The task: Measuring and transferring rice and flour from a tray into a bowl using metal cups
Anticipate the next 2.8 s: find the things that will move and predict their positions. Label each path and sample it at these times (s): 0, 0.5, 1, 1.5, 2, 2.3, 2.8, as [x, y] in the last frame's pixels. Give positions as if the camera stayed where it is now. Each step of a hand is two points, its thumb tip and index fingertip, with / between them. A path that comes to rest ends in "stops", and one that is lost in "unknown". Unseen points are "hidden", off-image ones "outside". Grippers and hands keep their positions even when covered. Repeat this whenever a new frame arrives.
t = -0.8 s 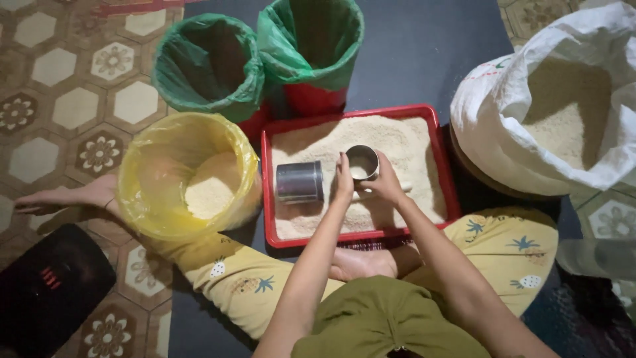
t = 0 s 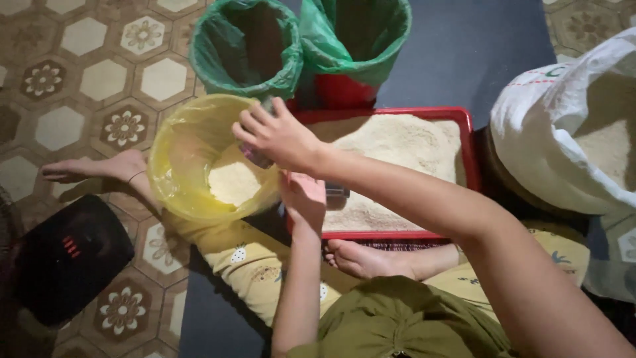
shiny metal cup: [258, 139] [252, 146] [376, 124] [413, 140] [398, 154] [398, 139] [388, 156]
dark gray metal cup: [333, 191] [333, 191] [333, 191] [346, 155] [387, 148] [388, 150] [374, 144]
left hand: [284, 172]/[289, 163] [301, 180]/[311, 171] [311, 176]/[309, 170] [355, 171]/[317, 146] [382, 156]/[345, 136] [351, 151]/[320, 151] [353, 155]/[312, 136]
right hand: [252, 146]/[239, 122] [278, 148]/[231, 135] [372, 130]/[390, 123] [418, 145]/[426, 157] [412, 153]/[410, 161] [410, 148]/[406, 152] [387, 174]/[394, 167]

